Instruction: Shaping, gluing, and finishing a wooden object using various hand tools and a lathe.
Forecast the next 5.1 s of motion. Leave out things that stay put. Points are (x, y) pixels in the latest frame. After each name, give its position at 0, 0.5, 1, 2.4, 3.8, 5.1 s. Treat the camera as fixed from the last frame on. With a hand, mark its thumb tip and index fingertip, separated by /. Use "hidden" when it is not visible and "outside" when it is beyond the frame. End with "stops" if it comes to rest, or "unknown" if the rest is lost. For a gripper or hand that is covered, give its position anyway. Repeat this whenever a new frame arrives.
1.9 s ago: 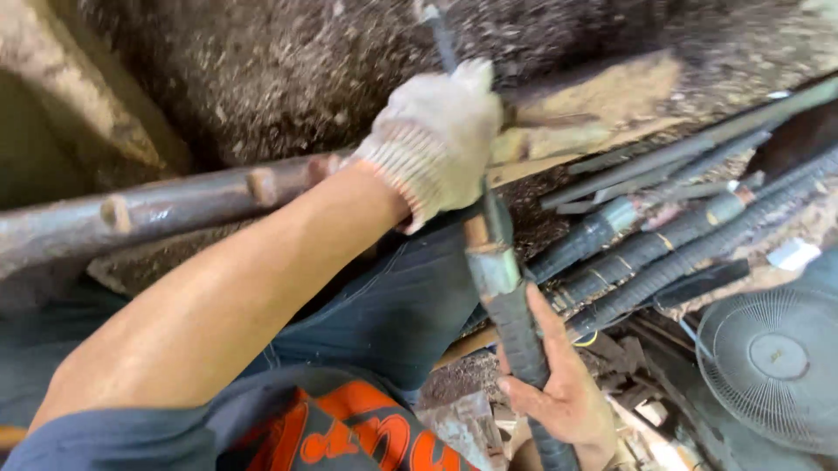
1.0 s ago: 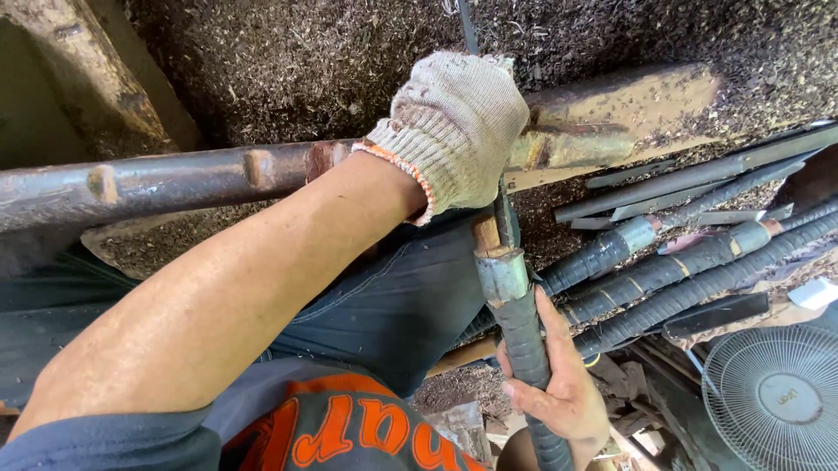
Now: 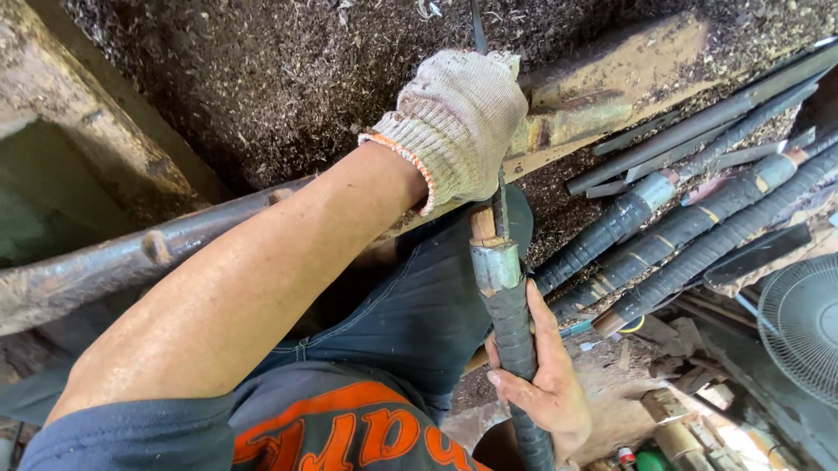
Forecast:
long turning chisel with black wrapped handle: (505, 304) (551, 305) (615, 274) (572, 284) (583, 275) (685, 238)
left hand: (482, 178)/(483, 131) (517, 120)/(500, 87) (529, 156)/(513, 119) (527, 161)/(520, 121) (529, 149)/(518, 117) (554, 89)/(540, 51)
right hand: (497, 380)/(532, 286) (560, 384)/(582, 287) (638, 355)/(636, 249) (572, 353)/(594, 262) (581, 349)/(604, 257) (726, 322)/(709, 214)

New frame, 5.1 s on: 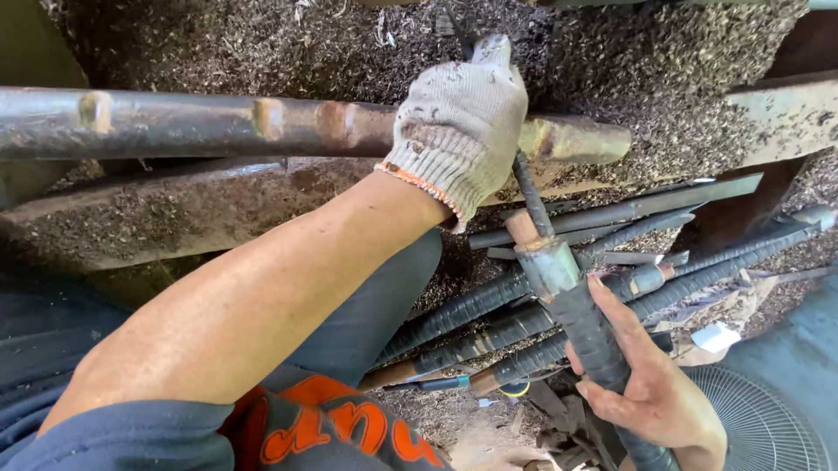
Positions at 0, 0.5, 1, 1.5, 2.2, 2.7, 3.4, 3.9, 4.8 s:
long turning chisel with black wrapped handle: (571, 304) (546, 310) (529, 312) (520, 313) (515, 311) (536, 313) (537, 313) (513, 314) (553, 310)
left hand: (491, 123)/(487, 82) (497, 111)/(491, 77) (498, 110)/(494, 96) (499, 114)/(498, 92) (498, 111)/(498, 91) (499, 120)/(498, 87) (492, 146)/(499, 103) (502, 111)/(504, 82) (491, 142)/(492, 106)
right hand: (587, 395)/(594, 288) (559, 404)/(577, 296) (532, 401)/(557, 298) (518, 389)/(549, 299) (513, 389)/(542, 295) (540, 399)/(563, 299) (538, 404)/(562, 303) (510, 397)/(542, 306) (557, 401)/(575, 299)

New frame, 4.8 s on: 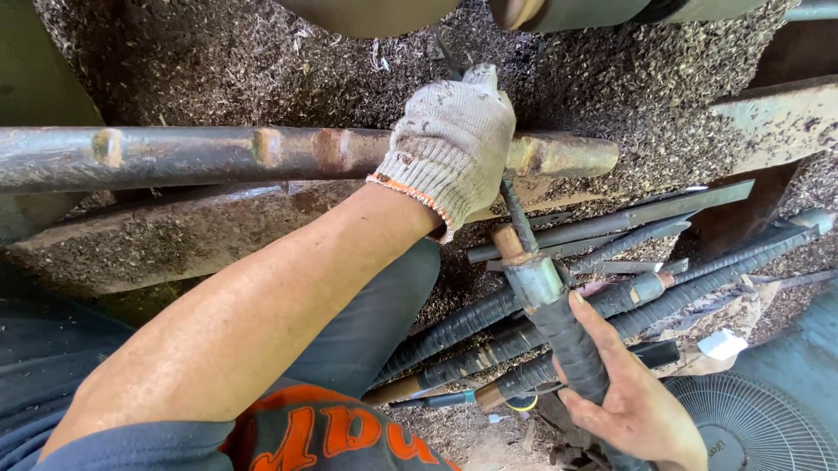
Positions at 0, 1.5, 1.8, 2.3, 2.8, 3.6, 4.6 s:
long turning chisel with black wrapped handle: (553, 314) (511, 326) (514, 330) (510, 331) (503, 330) (488, 329) (490, 388)
left hand: (481, 156)/(480, 122) (478, 154)/(484, 105) (472, 170)/(485, 125) (477, 161)/(489, 114) (475, 152)/(486, 116) (475, 158)/(489, 126) (441, 65)/(437, 19)
right hand: (564, 406)/(574, 302) (513, 409)/(537, 312) (529, 414)/(534, 306) (519, 411)/(531, 302) (503, 412)/(529, 310) (484, 411)/(512, 310) outside/(476, 406)

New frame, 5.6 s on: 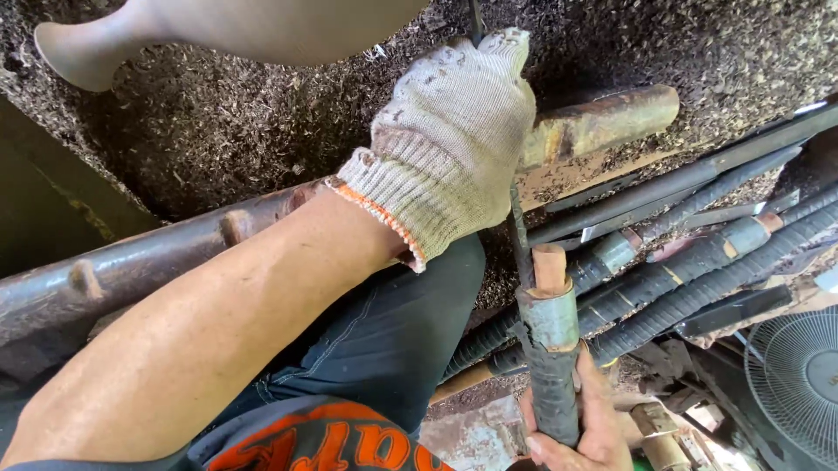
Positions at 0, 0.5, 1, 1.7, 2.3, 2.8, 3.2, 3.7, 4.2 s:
long turning chisel with black wrapped handle: (551, 356) (554, 351) (556, 347) (560, 346) (551, 348) (558, 350) (550, 345) (580, 349) (579, 340)
left hand: (490, 171)/(495, 128) (490, 164)/(493, 122) (484, 168)/(491, 124) (490, 164)/(493, 118) (486, 166)/(491, 119) (483, 170)/(486, 125) (485, 163)/(489, 130) (483, 176)/(481, 140) (489, 184)/(483, 135)
right hand: (531, 438)/(573, 339) (538, 436)/(589, 340) (536, 426)/(588, 345) (542, 423)/(590, 337) (535, 421)/(580, 347) (536, 430)/(582, 343) (528, 431)/(576, 342) (570, 430)/(605, 336) (574, 432)/(604, 333)

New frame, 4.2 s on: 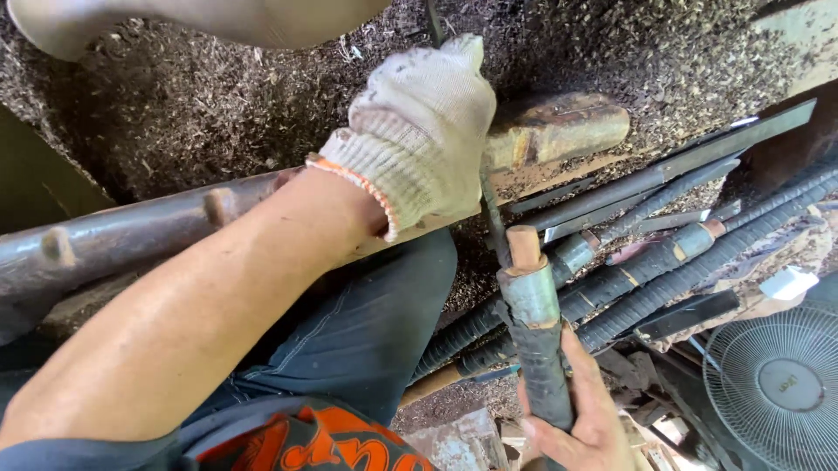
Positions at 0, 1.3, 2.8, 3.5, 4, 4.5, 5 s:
long turning chisel with black wrapped handle: (537, 335) (535, 338) (540, 332) (553, 333) (586, 323) (593, 300) (650, 398)
left hand: (453, 173)/(449, 124) (469, 173)/(466, 123) (474, 172)/(469, 130) (474, 168)/(468, 121) (489, 160)/(484, 134) (484, 168)/(496, 93) outside
right hand: (530, 431)/(563, 331) (520, 423)/(560, 330) (527, 415)/(566, 328) (546, 425)/(581, 328) (582, 425)/(611, 314) (610, 423)/(613, 306) (624, 460)/(658, 411)

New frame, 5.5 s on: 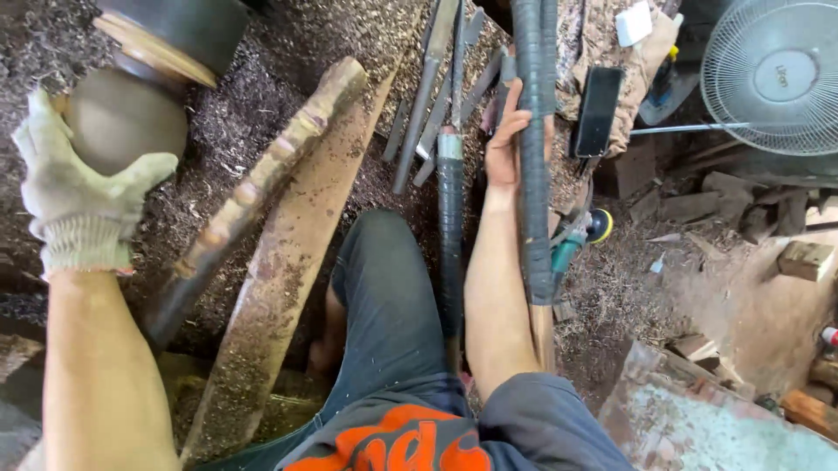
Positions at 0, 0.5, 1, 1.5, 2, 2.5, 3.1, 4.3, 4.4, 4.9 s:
long turning chisel with black wrapped handle: (533, 118) (471, 64) stops
flat steel scraper blade: (399, 124) (399, 124) (373, 165) (345, 207) (261, 195) (249, 197) (248, 198) (240, 227) (241, 228) (229, 242)
left hand: (171, 167)/(25, 96) (155, 170)/(68, 156) (172, 203)/(75, 140) (220, 263)/(215, 249) (178, 184)/(198, 178) (174, 186)/(197, 178) (170, 186)/(190, 181) (188, 185)/(204, 180) (199, 185)/(221, 190) (175, 192)/(201, 193)
right hand: (545, 123)/(512, 80) (435, 171)/(430, 162) (375, 174)/(387, 134) (398, 249)/(382, 220) (317, 208)/(297, 180) (296, 207)/(273, 185) (299, 210)/(276, 189) (290, 280)/(285, 246) (285, 281)/(278, 248) (261, 283)/(254, 253)

